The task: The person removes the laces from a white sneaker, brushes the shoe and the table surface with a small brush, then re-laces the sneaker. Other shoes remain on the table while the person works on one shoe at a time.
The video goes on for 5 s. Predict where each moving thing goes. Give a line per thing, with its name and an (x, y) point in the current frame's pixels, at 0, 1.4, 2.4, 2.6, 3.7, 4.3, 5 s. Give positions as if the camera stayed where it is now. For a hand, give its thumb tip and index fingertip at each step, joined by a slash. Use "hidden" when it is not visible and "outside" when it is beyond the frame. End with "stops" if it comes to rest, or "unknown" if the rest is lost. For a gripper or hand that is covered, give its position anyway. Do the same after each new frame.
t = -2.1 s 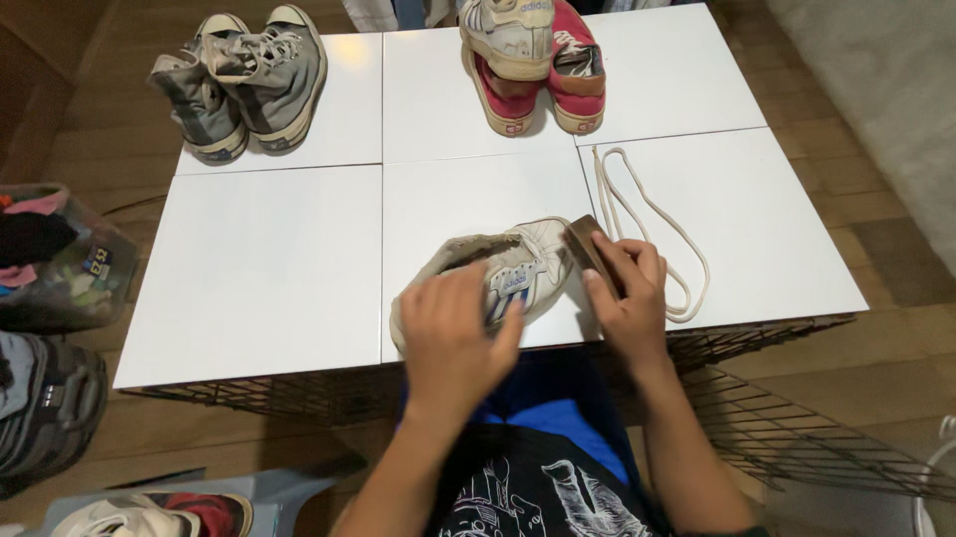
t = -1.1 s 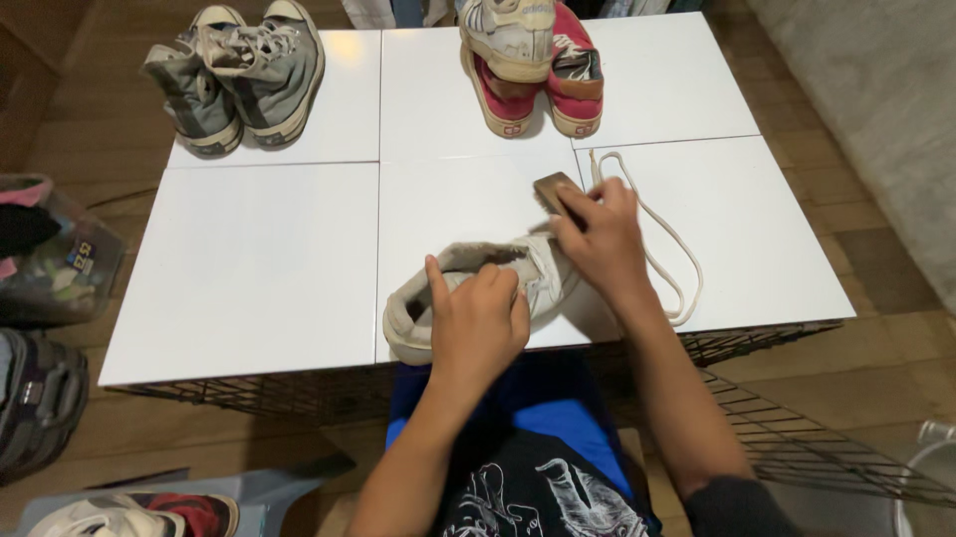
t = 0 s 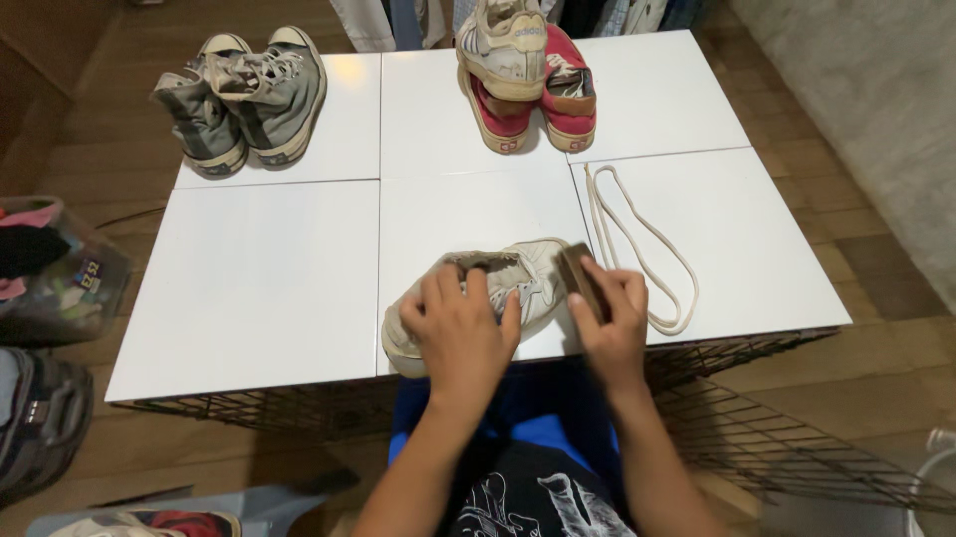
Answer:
white sneaker with blue stripes: (481, 292) (472, 286) (476, 285) (479, 291) (486, 288) (497, 290) (486, 250)
small brown wooden brush: (583, 282) (552, 259) (581, 256) (594, 244) (501, 350) (505, 358) (524, 340)
left hand: (510, 298)/(480, 289) (511, 302)/(494, 302) (507, 305)/(481, 310) (502, 304)/(476, 305) (481, 251)/(463, 264) (458, 236)/(483, 249) (460, 268)/(490, 245)
right hand: (575, 298)/(586, 261) (538, 269)/(543, 237) (571, 272)/(582, 235) (588, 260)/(596, 225) (518, 376)/(509, 322) (519, 387)/(506, 334) (547, 370)/(515, 318)

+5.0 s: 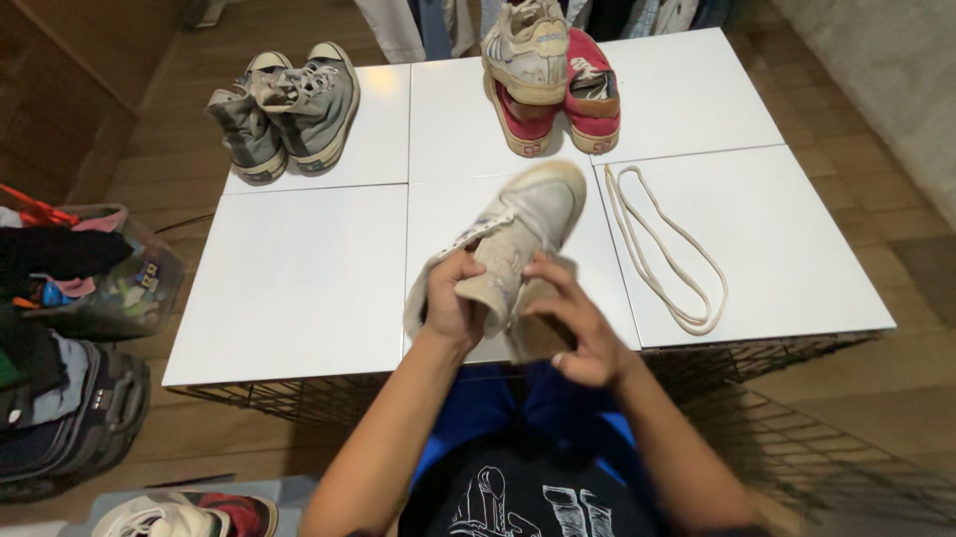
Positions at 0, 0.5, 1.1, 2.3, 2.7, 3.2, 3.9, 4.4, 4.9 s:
white sneaker with blue stripes: (500, 246) (487, 209) (479, 209) (480, 206) (488, 211) (475, 207) (488, 206) (484, 205) (481, 200)
small brown wooden brush: (538, 334) (560, 200) (513, 295) (506, 263) (557, 203) (533, 279) (554, 238) (511, 265) (518, 247)
left hand: (474, 265)/(505, 241) (478, 230)/(515, 216) (438, 217)/(490, 195) (449, 212)/(506, 193) (456, 220)/(516, 201) (439, 222)/(501, 198) (448, 219)/(496, 192) (433, 218)/(507, 197) (431, 216)/(505, 190)
right hand: (561, 364)/(528, 313) (557, 218)/(568, 167) (537, 317)/(513, 278) (525, 293)/(504, 252) (552, 237)/(562, 186) (544, 302)/(529, 262) (566, 268)/(566, 217) (527, 300)/(508, 261) (522, 273)/(518, 228)

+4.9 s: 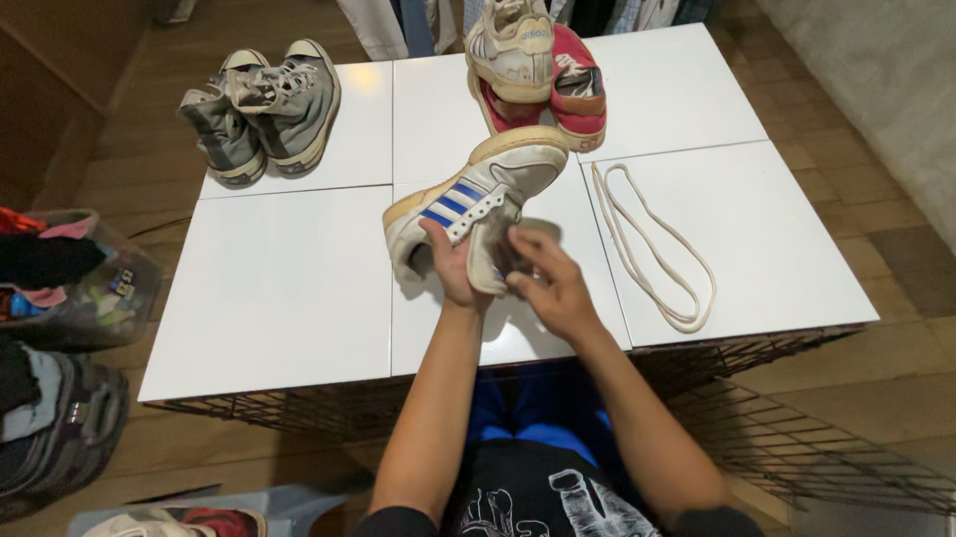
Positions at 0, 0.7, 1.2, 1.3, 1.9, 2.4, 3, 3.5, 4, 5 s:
white sneaker with blue stripes: (472, 206) (475, 204) (471, 193) (472, 193) (471, 250) (481, 249) (473, 251) stops
small brown wooden brush: (509, 254) (514, 244) (537, 252) (527, 235) (517, 202) (543, 229) (535, 229) (528, 221) (503, 231) (508, 224)
left hand: (421, 223)/(496, 196) (413, 226)/(490, 199) (428, 219)/(459, 183) (434, 224)/(463, 185) (435, 192)/(481, 191) (492, 188)/(511, 198) (483, 205)/(507, 217) (443, 207)/(481, 198) (435, 199)/(480, 192) (423, 191)/(480, 185)
right hand: (514, 280)/(510, 234) (512, 266)/(516, 217) (546, 269)/(543, 221) (536, 245)/(537, 197) (554, 225)/(517, 179) (526, 245)/(540, 205) (522, 245)/(533, 206) (516, 235)/(518, 200) (491, 247)/(493, 202) (497, 238)/(504, 191)

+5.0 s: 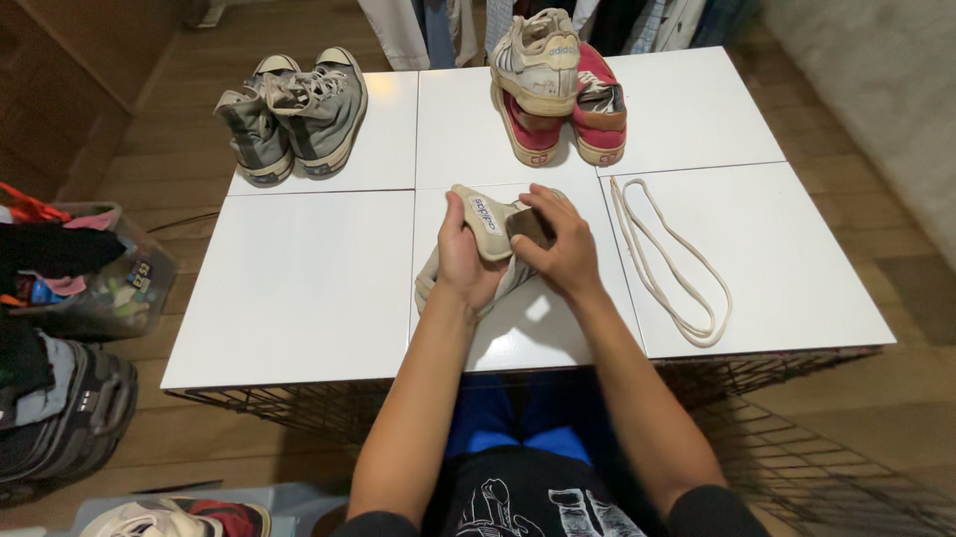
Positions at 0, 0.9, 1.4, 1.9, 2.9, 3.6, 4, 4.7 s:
white sneaker with blue stripes: (493, 251) (503, 251) (507, 259) (517, 264) (502, 275) (500, 273) (506, 277) (478, 255)
small brown wooden brush: (530, 228) (526, 229) (561, 206) (509, 305) (634, 278) (573, 218) (580, 216) (622, 271)
left hand: (448, 193)/(504, 189) (431, 199)/(528, 201) (429, 210)/(540, 219) (430, 242)/(529, 229) (502, 271)/(545, 263) (522, 350)/(523, 328) (504, 356)/(419, 297) (395, 223)/(402, 188)
right hand: (518, 241)/(527, 196) (517, 245)/(518, 199) (551, 204)/(563, 162) (514, 347)/(498, 272) (709, 256)/(621, 256) (539, 231)/(576, 182) (549, 234)/(573, 194) (598, 272)/(594, 267)

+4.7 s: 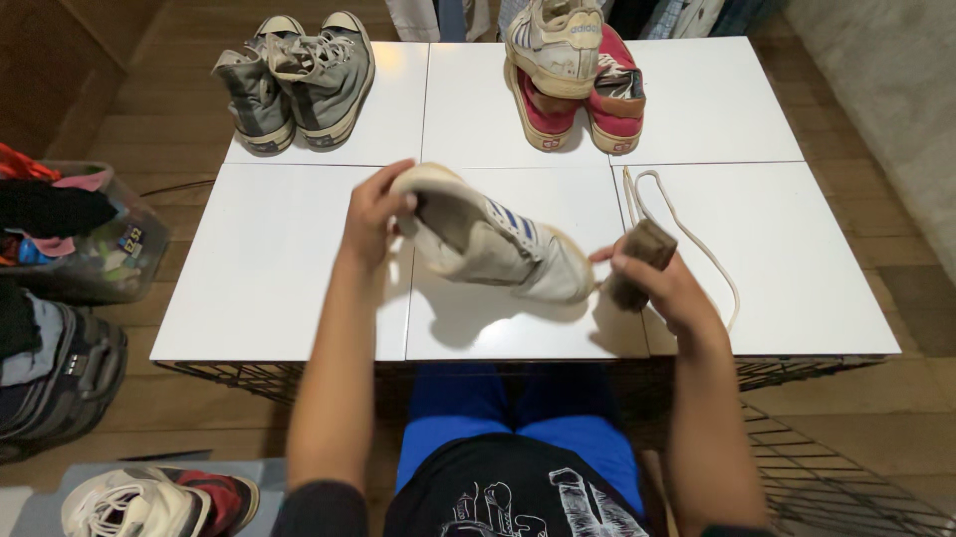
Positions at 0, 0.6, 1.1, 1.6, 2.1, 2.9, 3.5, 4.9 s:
white sneaker with blue stripes: (490, 239) (503, 255) (508, 258) (515, 248) (510, 254) (506, 242) (506, 253) (524, 259)
small brown wooden brush: (639, 263) (588, 299) (592, 293) (596, 302) (627, 277) (624, 205) (603, 201) (489, 294)
left hand: (407, 200)/(416, 165) (507, 162)/(495, 179) (539, 208)/(512, 193) (545, 260)/(485, 190) (474, 332)/(449, 243) (517, 208)/(502, 201) (499, 209)/(514, 209) (509, 213)/(508, 194)
right hand: (615, 263)/(610, 257) (560, 328)/(565, 312) (566, 319)/(570, 305) (574, 322)/(573, 306) (636, 269)/(607, 272) (609, 212)/(650, 173) (587, 211)/(626, 178) (504, 326)/(497, 268)

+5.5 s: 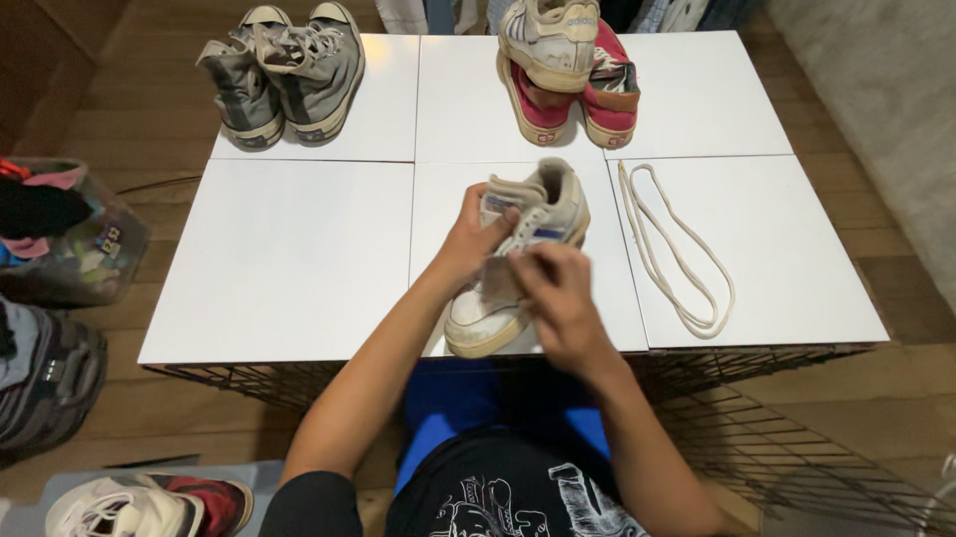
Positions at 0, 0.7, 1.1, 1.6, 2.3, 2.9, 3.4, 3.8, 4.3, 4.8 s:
white sneaker with blue stripes: (517, 251) (512, 245) (508, 249) (500, 241) (514, 246) (514, 249) (509, 249) (520, 257) (518, 276) (505, 264)
small brown wooden brush: (508, 280) (495, 329) (614, 234) (557, 271) (565, 293) (540, 316) (582, 261) (493, 327) (622, 188) (547, 276)
left hand: (512, 207)/(504, 189) (491, 191)/(491, 183) (477, 191)/(507, 192) (468, 189)/(501, 193) (477, 193)/(492, 187) (474, 190)/(494, 188) (472, 198)/(495, 196) (483, 201)/(501, 196) (497, 214)/(518, 210) (476, 208)/(508, 218)
right hand: (540, 306)/(517, 256) (520, 358)/(507, 318) (603, 260)/(621, 222) (549, 292)/(554, 254) (571, 316)/(568, 277) (541, 351)/(542, 311) (576, 289)/(580, 251) (512, 352)/(503, 315) (602, 215)/(616, 175) (549, 305)/(544, 273)

